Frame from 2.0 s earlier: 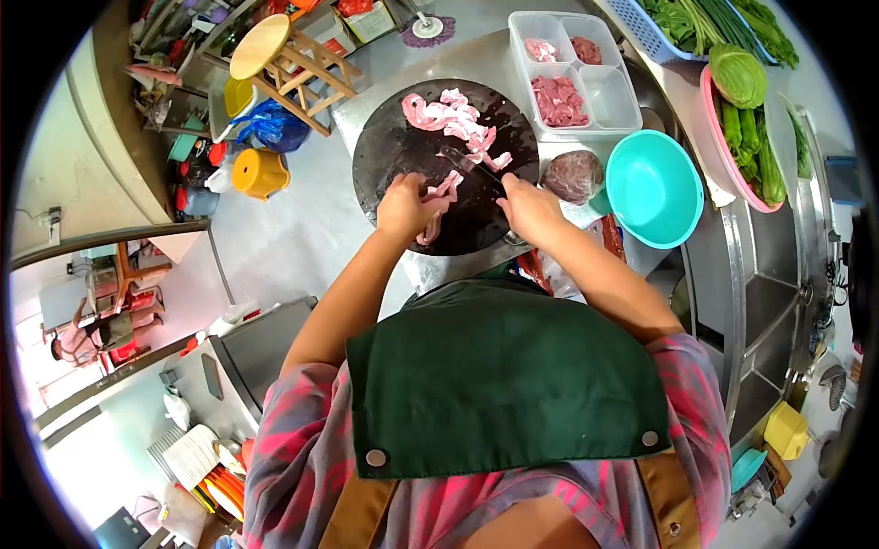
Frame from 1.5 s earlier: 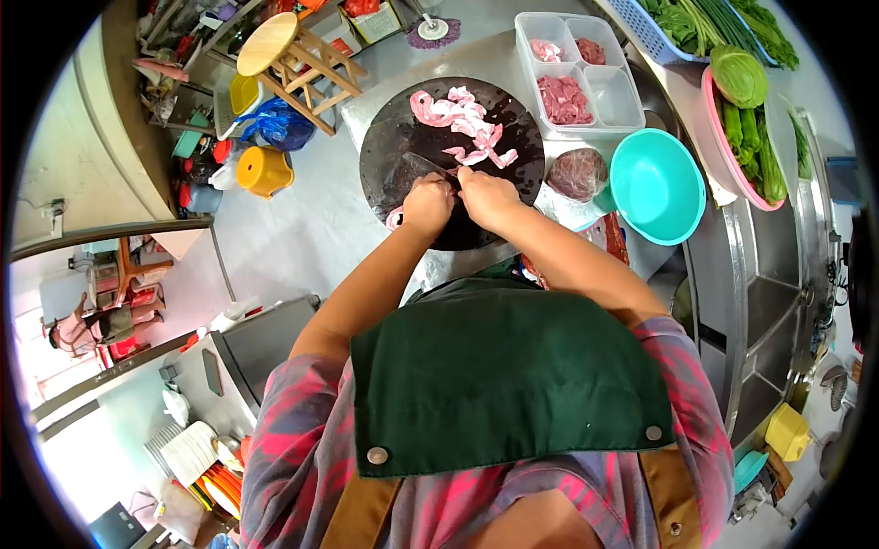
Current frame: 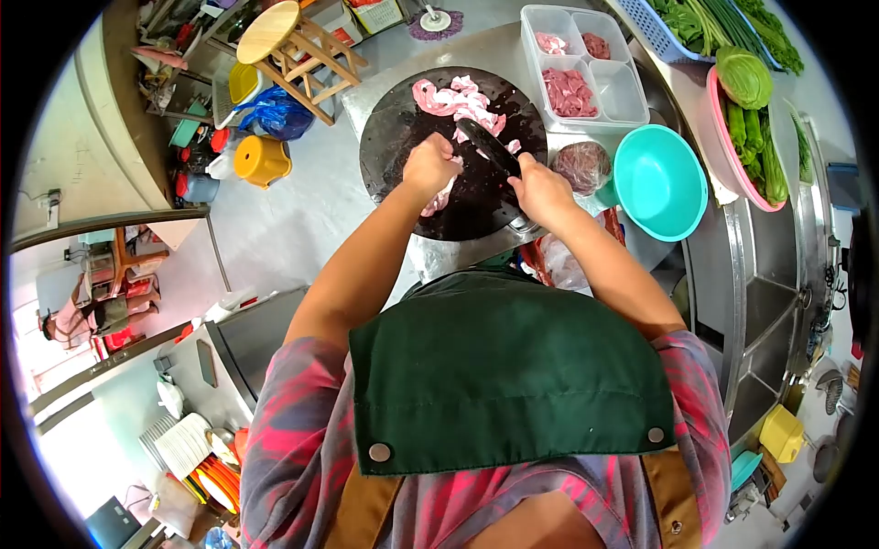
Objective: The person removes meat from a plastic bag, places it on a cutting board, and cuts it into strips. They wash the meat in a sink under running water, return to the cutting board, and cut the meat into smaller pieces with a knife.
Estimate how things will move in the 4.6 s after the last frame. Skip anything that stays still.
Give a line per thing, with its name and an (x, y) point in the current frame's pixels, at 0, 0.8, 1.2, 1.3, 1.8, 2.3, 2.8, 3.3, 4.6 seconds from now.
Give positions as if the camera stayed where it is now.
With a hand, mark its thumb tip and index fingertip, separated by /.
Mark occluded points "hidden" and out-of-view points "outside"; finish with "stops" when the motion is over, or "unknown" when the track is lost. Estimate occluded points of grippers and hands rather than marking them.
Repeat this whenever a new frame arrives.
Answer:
steel cleaver with black handle: (489, 145) (463, 183) (429, 157) (459, 171) (470, 181) (452, 195) (433, 190) (477, 171) (477, 180)
strip of raw pork: (444, 189) (443, 174) (444, 180) (438, 186) (418, 200) (425, 193) (416, 196) (443, 173) (431, 207)
left hand: (455, 168)/(443, 159) (444, 191)/(436, 183) (448, 189)/(439, 183) (443, 197)/(433, 186) (390, 217)/(388, 206) (423, 205)/(415, 196) (416, 200)/(409, 198) (455, 186)/(436, 177) (438, 235)/(422, 204)
right hand: (512, 181)/(525, 169) (492, 208)/(501, 198) (470, 185)/(469, 178) (487, 196)/(493, 187) (492, 211)/(501, 202) (475, 223)/(486, 213) (469, 219)/(471, 208) (498, 202)/(508, 191) (500, 219)/(510, 208)

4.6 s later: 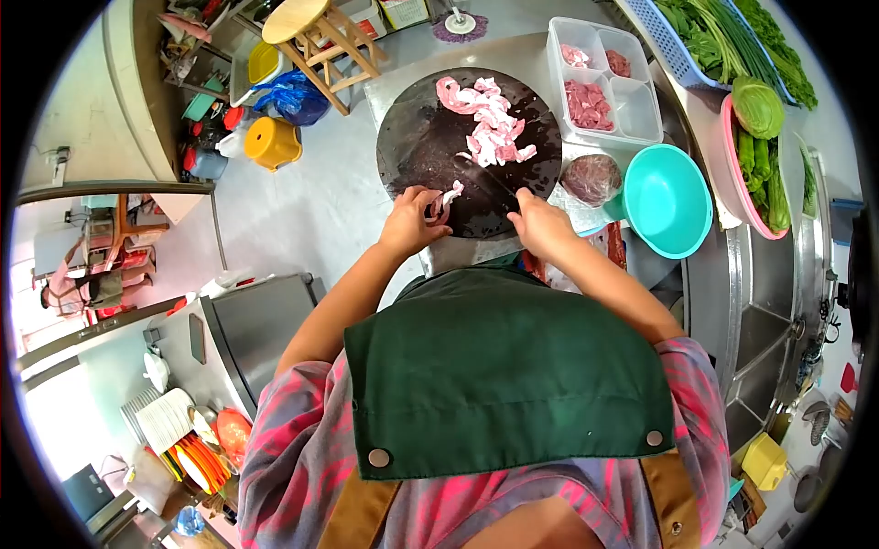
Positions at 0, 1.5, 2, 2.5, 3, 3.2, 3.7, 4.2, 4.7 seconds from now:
steel cleaver with black handle: (493, 178) (494, 168) (473, 175) (457, 163) (449, 190) (415, 166) (451, 204) (445, 195) (539, 152)
strip of raw pork: (444, 202) (438, 167) (445, 170) (432, 174) (432, 173) (436, 167) (425, 195) (427, 202) hidden
left hand: (448, 229)/(435, 197) (445, 178)/(439, 167) (443, 180)/(440, 171) (432, 189)/(424, 169) (431, 195)/(427, 190) (431, 194)/(431, 191) (426, 215)/(420, 208) (426, 202)/(421, 200) (488, 173)/(483, 125)
right hand: (512, 220)/(522, 209) (517, 204)/(530, 195) (496, 205)/(507, 196) (480, 192)/(490, 182) (480, 215)/(481, 206) (457, 193)/(456, 185) (482, 225)/(489, 213) (470, 220)/(477, 209) (550, 194)/(562, 185)

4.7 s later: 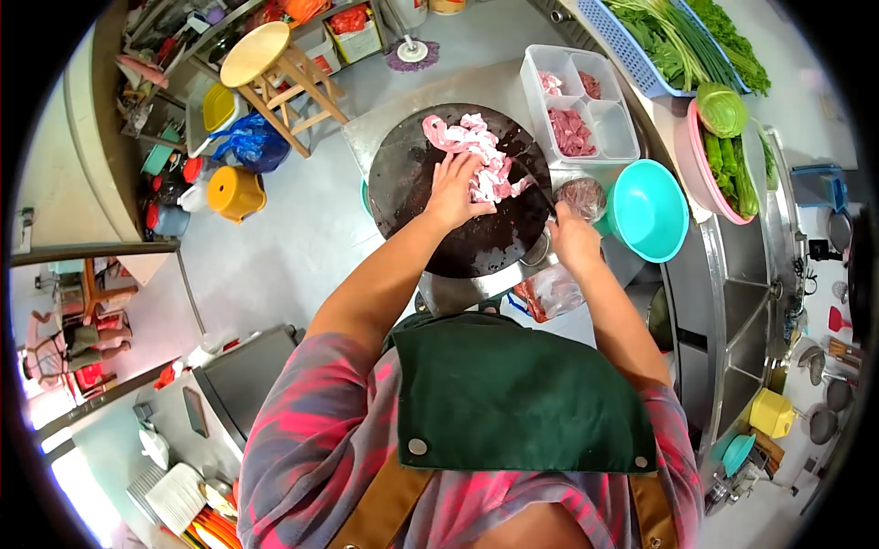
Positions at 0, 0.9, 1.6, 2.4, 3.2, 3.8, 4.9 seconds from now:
steel cleaver with black handle: (536, 185) (544, 221) (520, 219) (588, 82) (606, 126) (575, 163) (527, 215)
long strip of fatty raw pork: (439, 133) (439, 133) (439, 133) (439, 133) (474, 149) (482, 140) (467, 201)
pile of cut pork pieces: (490, 173) (499, 216) (509, 206) (561, 56) (554, 80) stops
left hand: (487, 211)/(478, 164) (511, 205)/(505, 166) (517, 220)/(511, 182) (567, 56)/(558, 49) (470, 162)/(460, 147) (470, 111)/(484, 117) (462, 200)/(449, 201)
right hand: (550, 225)/(560, 215) (549, 249)/(549, 249) (519, 245)/(513, 232) (578, 95)/(580, 98) (616, 164)/(615, 160) (585, 205)/(585, 197) (553, 244)/(560, 235)

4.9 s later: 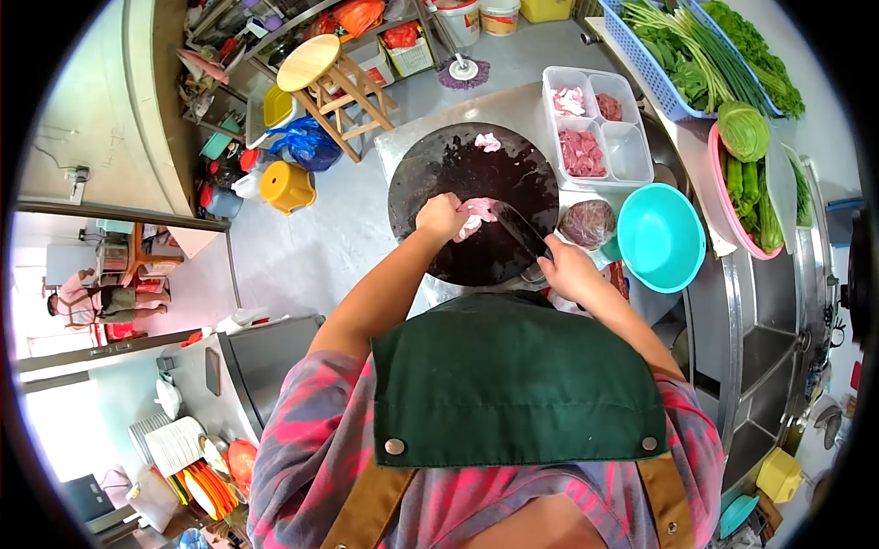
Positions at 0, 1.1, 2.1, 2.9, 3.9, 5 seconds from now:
steel cleaver with black handle: (519, 229) (503, 228) (537, 178) (574, 163) (518, 196) (511, 206)
long strip of fatty raw pork: (475, 214) (457, 211) (483, 211) (508, 112) (499, 192) (489, 196)
left hand: (467, 213)/(457, 213) (410, 187)/(417, 197) (450, 238)/(443, 236) (451, 88)/(471, 82) (491, 203)/(492, 190) (489, 205)/(489, 197)
right hand: (542, 260)/(551, 252) (533, 258)/(531, 251) (553, 209)/(561, 205) (584, 195)/(583, 200) (533, 229)/(542, 224) (522, 231)/(529, 225)

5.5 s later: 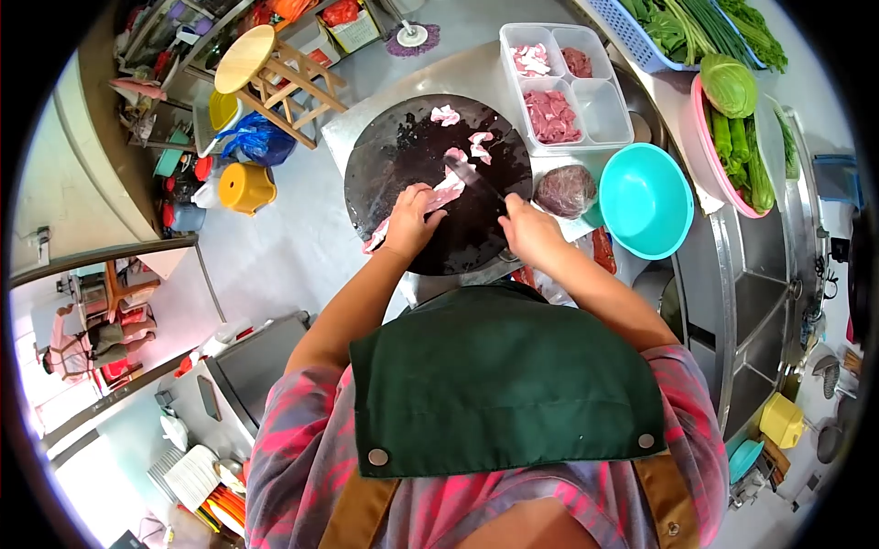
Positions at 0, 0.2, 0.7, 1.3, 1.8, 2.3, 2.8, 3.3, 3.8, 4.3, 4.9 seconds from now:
steel cleaver with black handle: (475, 181) (471, 200) (478, 193) (417, 185) (438, 228) (448, 217) (372, 219) (405, 244) (374, 242) (449, 192) (401, 210)
long strip of fatty raw pork: (439, 195) (443, 199) (425, 205) (423, 213) (414, 215) (395, 235) (396, 221) (387, 251) (391, 236) (409, 224) hidden
left hand: (444, 213)/(436, 195) (448, 202)/(444, 195) (432, 223)/(421, 205) (428, 218)/(424, 214) (412, 229)/(408, 223) (397, 256)/(385, 234) (398, 246)/(395, 239) (392, 266)/(380, 252) (392, 263)/(390, 257) (398, 234)/(405, 230) (417, 241)/(416, 238)
right hand: (503, 223)/(512, 214) (490, 232)/(496, 223) (501, 237)/(510, 230) (451, 222)/(458, 212) (461, 253)/(470, 245) (465, 251)/(474, 240) (410, 246)/(415, 235) (440, 267)/(449, 255) (413, 260)/(418, 249) (482, 226)/(494, 214) (436, 236)/(443, 227)

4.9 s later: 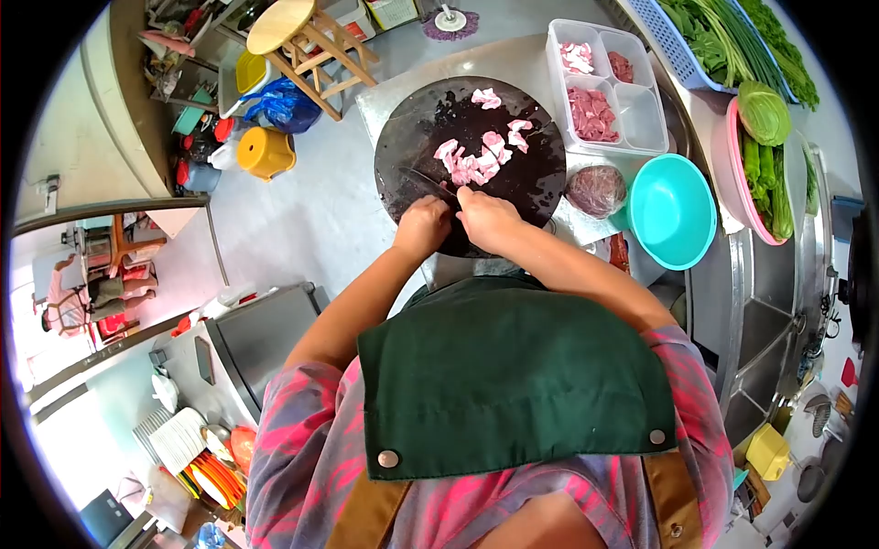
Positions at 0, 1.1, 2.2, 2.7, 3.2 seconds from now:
steel cleaver with black handle: (434, 185) (545, 141) (429, 209) (449, 221) (425, 221)
small piece of pork fat: (486, 97) (455, 118) (419, 193) (414, 221) (422, 208)
left hand: (444, 220)/(445, 216) (466, 132)/(447, 119) (421, 219)/(426, 212) (415, 240)/(407, 227) (413, 228)/(412, 225)
right hand: (467, 216)/(475, 208) (560, 187)/(572, 180) (465, 228)/(465, 223) (481, 250)/(489, 237) (455, 241)/(462, 228)

